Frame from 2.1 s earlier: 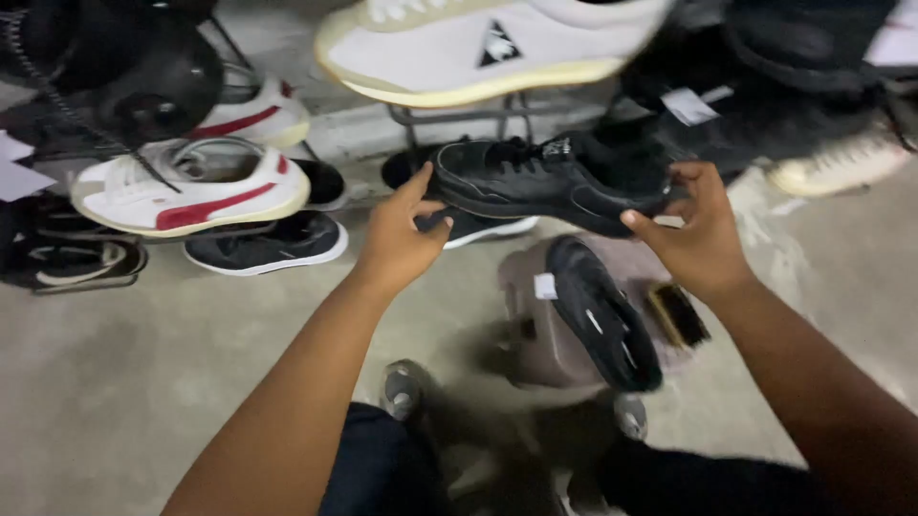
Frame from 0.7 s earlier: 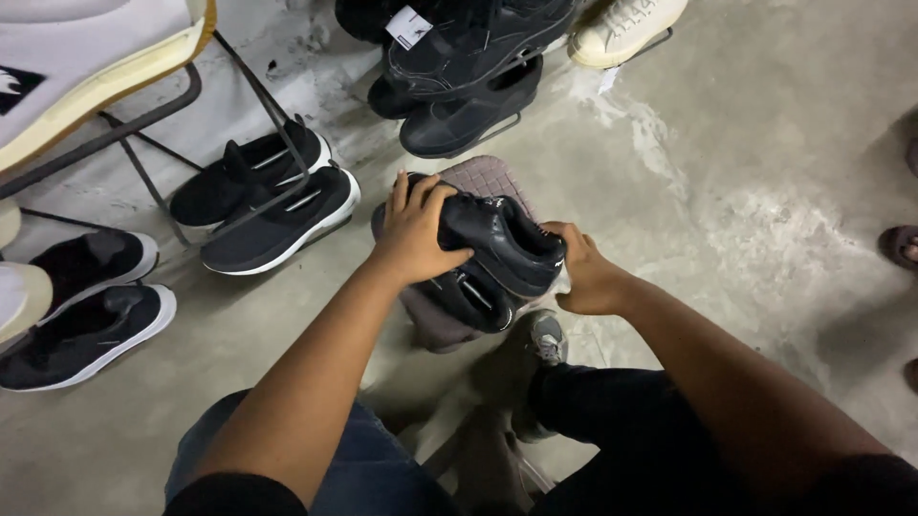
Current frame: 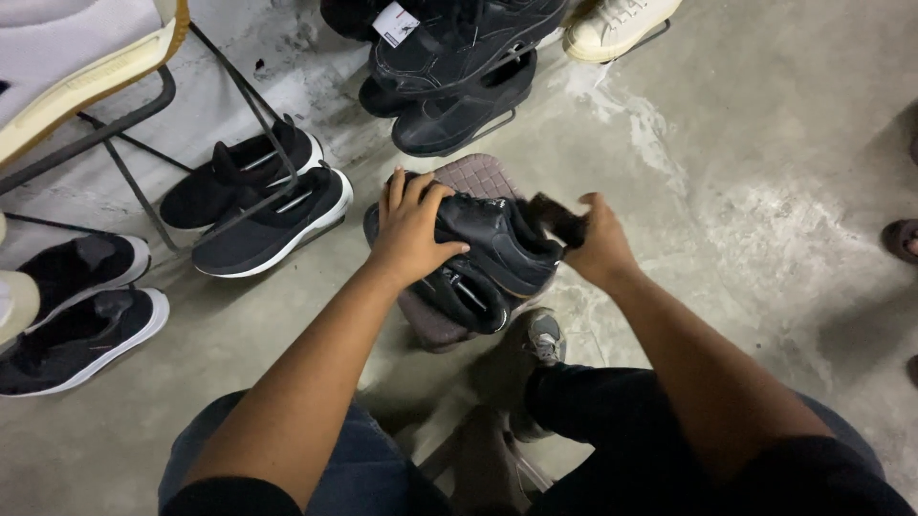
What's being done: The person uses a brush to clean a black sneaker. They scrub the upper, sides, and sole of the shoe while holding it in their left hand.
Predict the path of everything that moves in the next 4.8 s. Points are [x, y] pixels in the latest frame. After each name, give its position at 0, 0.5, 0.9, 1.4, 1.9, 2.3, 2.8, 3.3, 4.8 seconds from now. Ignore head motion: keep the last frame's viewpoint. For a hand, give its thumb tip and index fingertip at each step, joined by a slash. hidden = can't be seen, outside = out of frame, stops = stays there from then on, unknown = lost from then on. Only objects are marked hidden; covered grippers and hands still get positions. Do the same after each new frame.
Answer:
black leather sneaker with gum sole: [485, 236] [480, 231] [479, 232] [477, 231] [462, 282] [362, 293] [340, 273] [361, 216] [338, 233]
wooden shoe brush with black bristles: [556, 219] [595, 232] [601, 303] [572, 267] [596, 226] [666, 193] [477, 256] [430, 315] [413, 349]
left hand: [466, 246]/[450, 195] [436, 198]/[394, 169] [424, 180]/[396, 171] [417, 187]/[383, 174] [411, 283]/[417, 283] [297, 356]/[340, 323] [277, 321]/[300, 255] [312, 262]/[331, 205] [309, 294]/[302, 223]
right hand: [568, 254]/[578, 203] [594, 225]/[623, 227] [589, 271]/[579, 279] [581, 237]/[553, 218] [611, 191]/[566, 147] [721, 122]/[631, 124] [465, 309]/[521, 194] [411, 362]/[400, 312] [405, 404]/[380, 385]

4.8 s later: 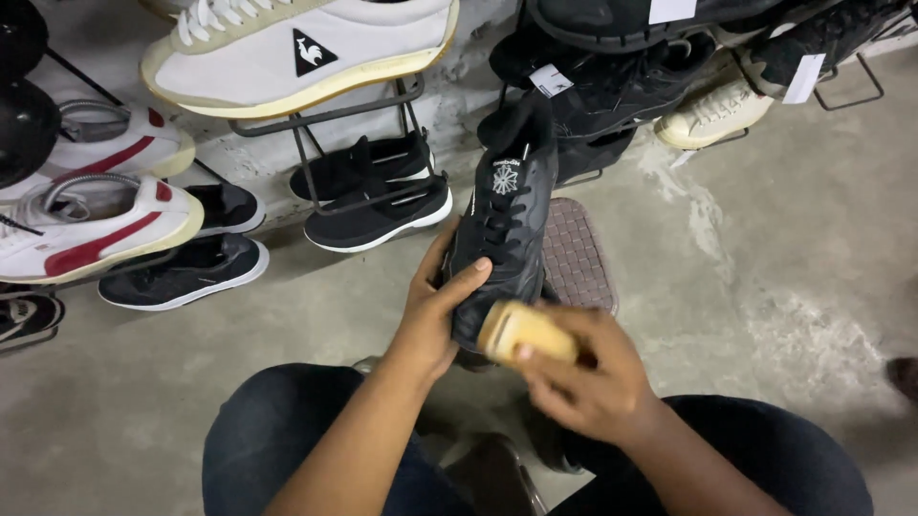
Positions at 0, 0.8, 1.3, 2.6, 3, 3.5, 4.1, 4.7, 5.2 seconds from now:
black leather sneaker with gum sole: [505, 226] [521, 233] [527, 233] [524, 226] [545, 242] [553, 247] [563, 266] [514, 266] [514, 270]
wooden shoe brush with black bristles: [528, 338] [566, 292] [523, 356] [543, 343] [588, 290] [557, 324] [650, 263] [545, 356] [571, 304]
left hand: [484, 265]/[464, 214] [493, 276]/[476, 224] [493, 284]/[483, 224] [469, 271]/[491, 229] [487, 288]/[500, 233] [505, 306]/[499, 233] [505, 330]/[510, 252] [497, 283]/[509, 246] [477, 263]/[513, 262]
right hand: [530, 375]/[521, 352] [567, 327]/[568, 303] [523, 382]/[516, 376] [538, 374]/[533, 354] [583, 324]/[593, 293] [553, 357]/[544, 343] [652, 291]/[687, 239] [543, 375]/[526, 377] [573, 343]/[574, 309]

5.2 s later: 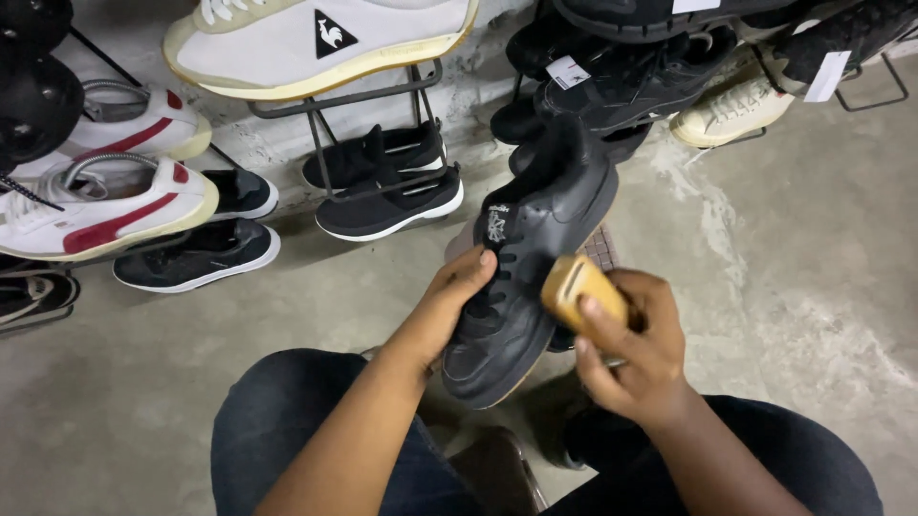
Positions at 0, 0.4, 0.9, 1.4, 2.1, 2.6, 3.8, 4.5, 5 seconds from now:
black leather sneaker with gum sole: [528, 261] [521, 259] [532, 274] [535, 278] [537, 289] [528, 274] [538, 294] [550, 291] [549, 318]
wooden shoe brush with black bristles: [584, 297] [558, 337] [603, 282] [582, 300] [632, 275] [567, 335] [619, 279] [674, 258] [631, 268]
left hand: [491, 253]/[526, 253] [508, 244]/[517, 228] [531, 279]/[520, 233] [533, 293]/[526, 245] [528, 284]/[539, 257] [493, 254]/[532, 262] [535, 292]/[543, 267] [519, 292]/[541, 272] [558, 335]/[533, 262]
right hand: [585, 336]/[587, 301] [561, 379]/[561, 321] [601, 311]/[591, 286] [578, 330]/[572, 308] [623, 305]/[637, 260] [574, 377]/[558, 345] [610, 315]/[615, 272] [684, 278]/[714, 242] [631, 284]/[670, 248]

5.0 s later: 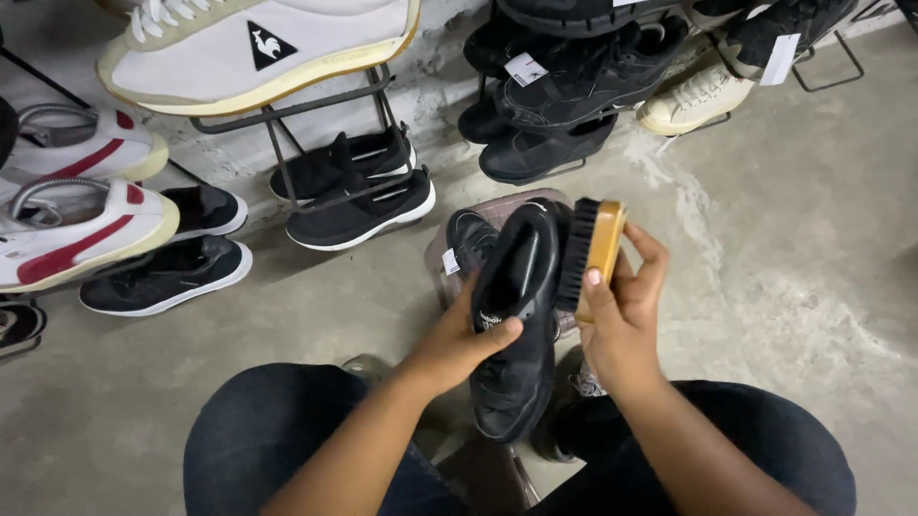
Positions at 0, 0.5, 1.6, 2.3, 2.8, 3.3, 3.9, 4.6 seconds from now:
black leather sneaker with gum sole: [516, 315] [499, 310] [486, 299] [500, 320] [501, 314] [492, 303] stops
wooden shoe brush with black bristles: [592, 259] [563, 280] [556, 292] [605, 266] [606, 265] [543, 321] [535, 318] [529, 333]
left hand: [524, 331]/[499, 260] [487, 278]/[485, 257] [427, 273]/[474, 279] [477, 315]/[484, 278] [469, 306]/[488, 271] [447, 278]/[473, 265] [479, 262]/[486, 249] [474, 268]/[492, 260]
right hand: [594, 276]/[629, 237] [565, 312]/[580, 255] [552, 321]/[561, 277] [600, 294]/[623, 234] [605, 294]/[625, 232] [542, 350]/[538, 303] [537, 351]/[534, 300] [531, 362]/[525, 331]

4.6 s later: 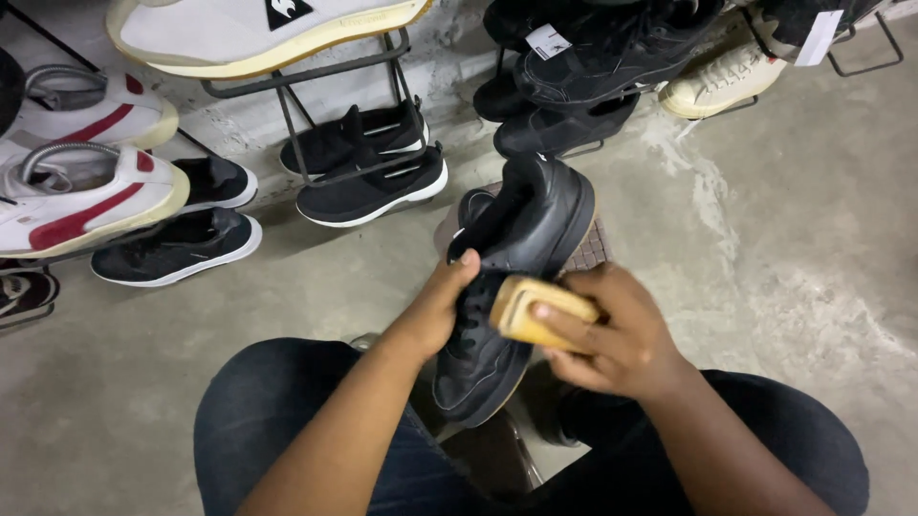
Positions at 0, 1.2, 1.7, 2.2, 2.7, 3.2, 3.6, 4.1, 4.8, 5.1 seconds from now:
black leather sneaker with gum sole: [509, 284] [472, 262] [472, 264] [481, 261] [483, 265] [493, 273] [508, 282] [547, 282] [471, 292] [471, 287]
wooden shoe brush with black bristles: [544, 314] [532, 330] [529, 369] [548, 286] [548, 337] [588, 268] [659, 222] [651, 230] [525, 309] [544, 292]
left hand: [490, 245]/[507, 240] [446, 206]/[493, 233] [462, 204]/[490, 233] [454, 222]/[489, 244] [460, 231]/[496, 253] [464, 247]/[500, 267] [472, 277]/[499, 286] [523, 286]/[512, 228] [467, 233]/[477, 259] [459, 227]/[476, 248]
right hand: [545, 344]/[540, 312] [537, 361]/[543, 310] [537, 401]/[521, 357] [551, 309]/[555, 254] [542, 368]/[536, 322] [580, 292]/[590, 247] [674, 230]/[667, 175] [584, 261]/[675, 195] [531, 343]/[529, 317] [544, 309]/[550, 290]

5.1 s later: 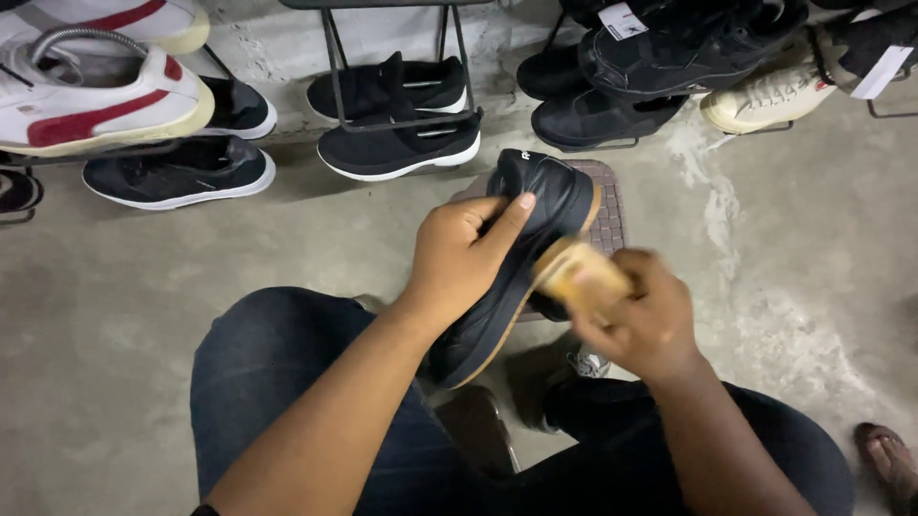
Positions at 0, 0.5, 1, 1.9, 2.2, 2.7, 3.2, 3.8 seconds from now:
black leather sneaker with gum sole: [516, 265] [523, 260] [531, 251] [539, 250] [542, 253] [541, 265] [542, 264] [533, 257]
wooden shoe brush with black bristles: [581, 281] [605, 261] [579, 286] [630, 262] [631, 259] [631, 257] [626, 264] [586, 283]
left hand: [516, 201]/[526, 225] [534, 211]/[517, 261] [539, 209]/[509, 267] [536, 215]/[526, 257] [533, 215]/[506, 278] [551, 253]/[530, 278] [560, 263]/[533, 272] [526, 230]/[508, 269]
right hand: [578, 298]/[588, 280] [598, 283]/[626, 245] [578, 304]/[592, 272] [615, 282]/[636, 242] [615, 280]/[642, 232] [621, 279]/[646, 220] [614, 291]/[636, 227] [578, 308]/[592, 273]

